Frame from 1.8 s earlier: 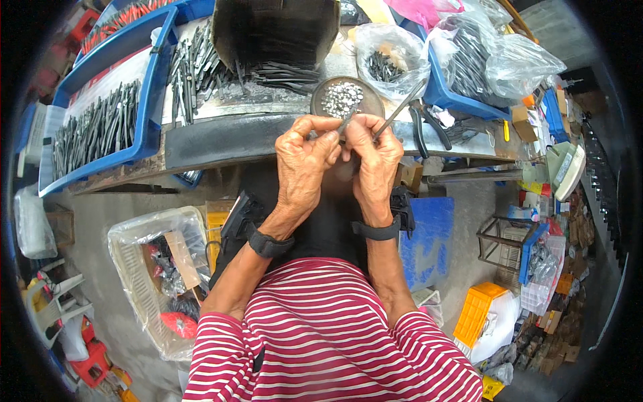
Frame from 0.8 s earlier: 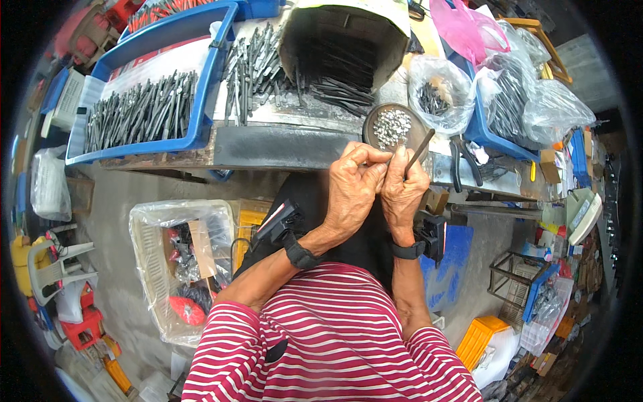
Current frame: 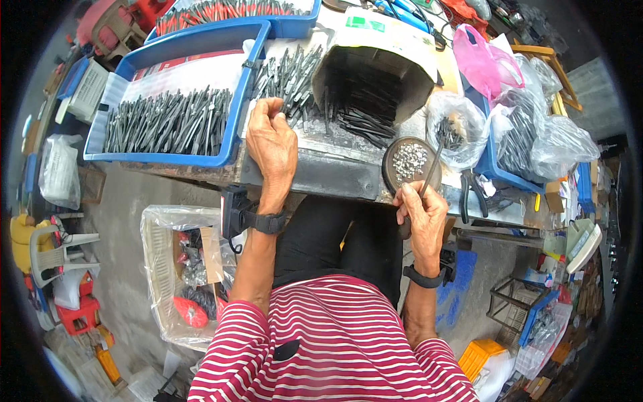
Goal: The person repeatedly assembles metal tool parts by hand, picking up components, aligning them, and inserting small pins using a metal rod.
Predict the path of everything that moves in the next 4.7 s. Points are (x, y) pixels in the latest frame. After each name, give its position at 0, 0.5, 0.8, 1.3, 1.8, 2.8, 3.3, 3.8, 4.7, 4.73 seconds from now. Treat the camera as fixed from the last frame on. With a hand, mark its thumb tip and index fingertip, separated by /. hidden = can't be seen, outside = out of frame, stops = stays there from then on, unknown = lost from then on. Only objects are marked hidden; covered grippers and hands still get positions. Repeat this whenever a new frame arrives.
metal rod tool with dark handle: (426, 183) (431, 181) (425, 183) (438, 188) (412, 189) (413, 200) (444, 199) (424, 215) (400, 219) (400, 219)
slim black metal tool body: hidden hidden hidden hidden hidden (378, 174) (379, 174) (388, 185) (383, 185) (382, 185)
left hand: (277, 117)/(279, 104) (277, 111)/(278, 93) (341, 131)/(351, 122) (338, 123)/(349, 116) (336, 133)/(342, 129) (361, 158)/(362, 153) (380, 174)/(378, 157) (393, 192)/(391, 173) (387, 192)/(385, 173) (386, 192)/(384, 173)
right hand: (408, 185)/(401, 196) (413, 186)/(407, 197) (406, 191)/(405, 199) (416, 191)/(418, 187) (415, 191)/(417, 177) (411, 203)/(412, 195) (414, 189)/(414, 188) (396, 198)/(401, 194) (391, 204)/(394, 199) (391, 204)/(394, 199)

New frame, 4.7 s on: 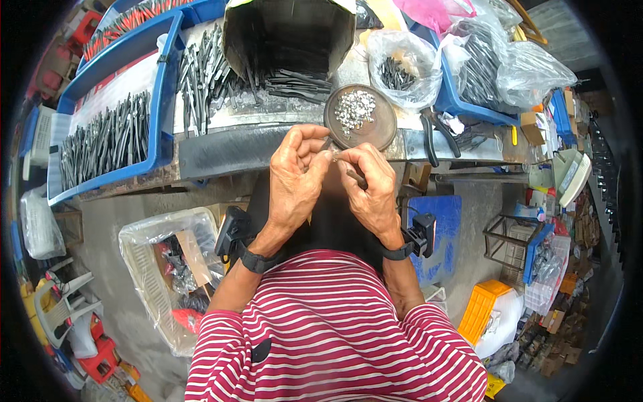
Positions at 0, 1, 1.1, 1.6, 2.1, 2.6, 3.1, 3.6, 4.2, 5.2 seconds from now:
metal rod tool with dark handle: (357, 178) (355, 181) (355, 176) (385, 161) (387, 161) (388, 158) (395, 152) (399, 148) (364, 125) (364, 150)
slim black metal tool body: (327, 145) (327, 149) (329, 148) (338, 153) (341, 155) (341, 157) (341, 152) (346, 157) (334, 157) (335, 154)
left hand: (332, 152)/(326, 131) (332, 153)/(328, 135) (331, 154)/(328, 136) (333, 159)/(333, 143) (336, 162)/(332, 145) (335, 161)/(331, 149) (337, 159)/(333, 149) (341, 160)/(346, 149) (334, 160)/(338, 153) (333, 158)/(337, 153)
right hand: (343, 164)/(345, 157) (343, 165)/(346, 161) (343, 165)/(347, 161) (353, 158)/(349, 158) (353, 159)/(351, 160) (350, 158)/(346, 160) (352, 152)/(350, 148) (358, 149)/(354, 150) (373, 139)/(373, 121) (367, 153)/(373, 133)

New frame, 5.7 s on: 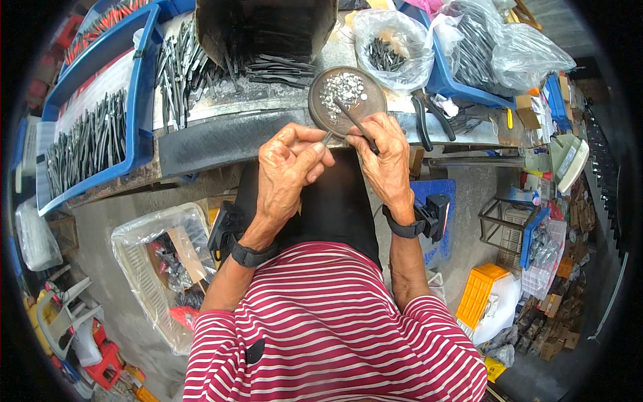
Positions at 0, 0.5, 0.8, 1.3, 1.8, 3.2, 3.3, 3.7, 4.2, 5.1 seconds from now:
metal rod tool with dark handle: (362, 131) (386, 138) (385, 142) (397, 134) (392, 118) (401, 125) (408, 123) (326, 148) (223, 227) (224, 243)
slim black metal tool body: (325, 140) (328, 139) (329, 140) (334, 144) (336, 134) (343, 141) hidden hidden hidden hidden
left hand: (322, 144)/(325, 136) (322, 145)/(325, 135) (324, 146)/(326, 136) (325, 147)/(331, 141) (333, 141)/(336, 133) (333, 138)/(342, 130) (344, 164)/(355, 158) (364, 251)/(368, 246) (369, 258)/(369, 255) (373, 253)/(370, 256)
right hand: (355, 140)/(356, 129) (338, 144)/(340, 135) (336, 144)/(344, 130) (341, 144)/(355, 121) (345, 133)/(352, 103) (367, 116)/(367, 101) (373, 115)/(372, 102) (297, 167)/(293, 156) (239, 240)/(239, 233) (242, 251)/(239, 240)

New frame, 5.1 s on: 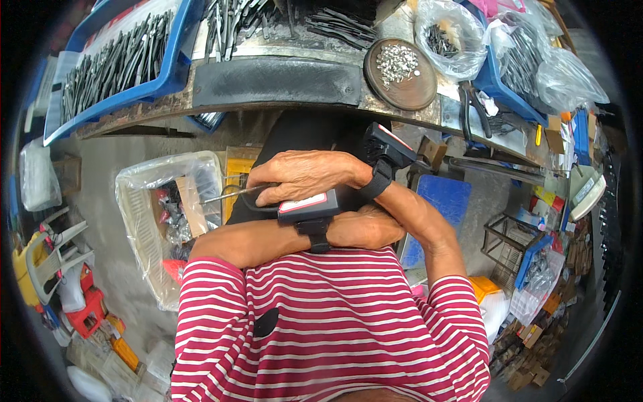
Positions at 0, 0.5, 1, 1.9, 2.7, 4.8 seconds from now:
metal rod tool with dark handle: (244, 191) (245, 192) (246, 165) (456, 49) (441, 44) (443, 93)
slim black metal tool body: hidden hidden hidden (389, 115) (376, 92) (386, 111)
left hand: (391, 233)/(387, 235) (383, 228)/(380, 234) (386, 228)/(383, 232) (384, 117)/(390, 111) (370, 94)/(374, 87) (385, 121)/(379, 108)
right hand: (263, 203)/(259, 192) (261, 205)/(258, 196) (261, 178)/(256, 171) (448, 57)/(447, 53) (438, 52)/(440, 53) (415, 90)/(409, 86)

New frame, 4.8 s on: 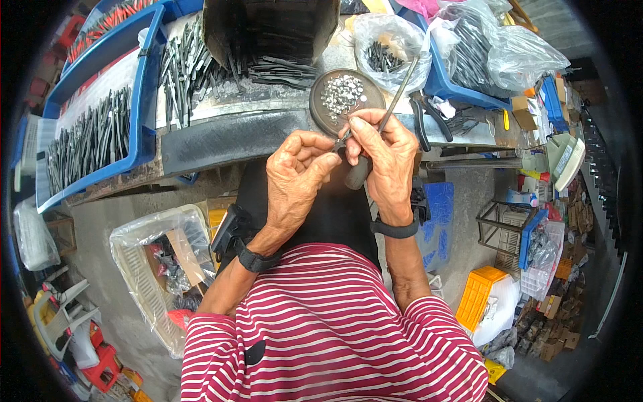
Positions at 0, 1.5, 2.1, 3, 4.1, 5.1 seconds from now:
metal rod tool with dark handle: (387, 116) (382, 118) (383, 123) (422, 111) (440, 112) (385, 119)
slim black metal tool body: (337, 147) (333, 147) (332, 150) (317, 124) (340, 132) (337, 132)
small dark metal jaw piece: (347, 136) (341, 136) (338, 142) (320, 115) (351, 128) (346, 117)
left hand: (336, 157)/(329, 144) (334, 157)/(327, 145) (331, 158)/(327, 152) (316, 126)/(314, 117) (336, 134)/(336, 128) (333, 139)/(334, 129)
right hand: (358, 121)/(353, 117) (352, 121)/(349, 121) (347, 129)/(349, 127) (416, 106)/(408, 92) (406, 107)/(408, 92) (346, 134)/(357, 116)

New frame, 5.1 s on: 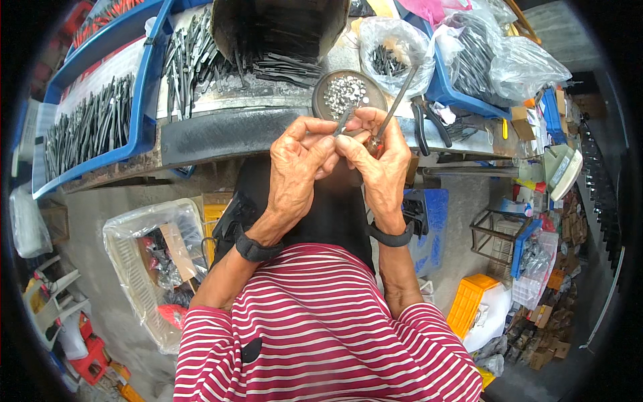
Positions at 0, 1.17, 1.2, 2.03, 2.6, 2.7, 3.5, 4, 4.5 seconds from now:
metal rod tool with dark handle: (386, 121) (357, 113) (356, 112) (377, 111) (389, 111) (382, 120) (343, 150) (342, 154) (348, 155)
slim black metal tool body: (338, 131) hidden hidden (205, 69) hidden hidden hidden hidden hidden
slim black metal tool body: hidden hidden hidden hidden hidden hidden (229, 74) (265, 100) (298, 122)
left hand: (334, 138)/(334, 128) (290, 122)/(294, 106) (276, 115)/(279, 98) (205, 78)/(205, 65) (229, 68)/(222, 49) (228, 69)/(222, 50) (246, 95)/(230, 67) (279, 121)/(271, 92) (307, 139)/(301, 120)
right hand: (346, 133)/(358, 116) (338, 125)/(335, 128) (336, 126)/(333, 128) unknown

